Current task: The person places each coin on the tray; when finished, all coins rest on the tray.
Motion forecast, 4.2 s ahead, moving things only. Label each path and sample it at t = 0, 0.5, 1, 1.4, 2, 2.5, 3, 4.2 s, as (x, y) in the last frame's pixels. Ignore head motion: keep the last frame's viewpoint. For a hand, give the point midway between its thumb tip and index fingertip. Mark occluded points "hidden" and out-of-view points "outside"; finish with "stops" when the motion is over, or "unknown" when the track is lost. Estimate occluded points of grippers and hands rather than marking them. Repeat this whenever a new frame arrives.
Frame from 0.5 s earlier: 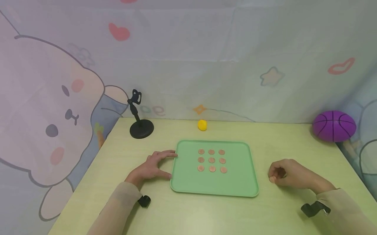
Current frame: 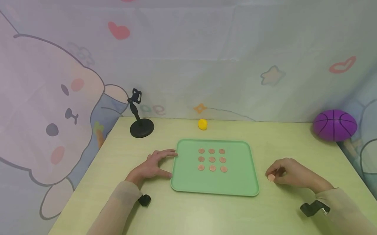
copper coin: (271, 178) (271, 178) (269, 171) (256, 165) (231, 165) (211, 171) (204, 176) (201, 177)
right hand: (262, 174) (262, 175) (261, 168) (249, 163) (226, 163) (209, 168) (203, 173) (199, 173)

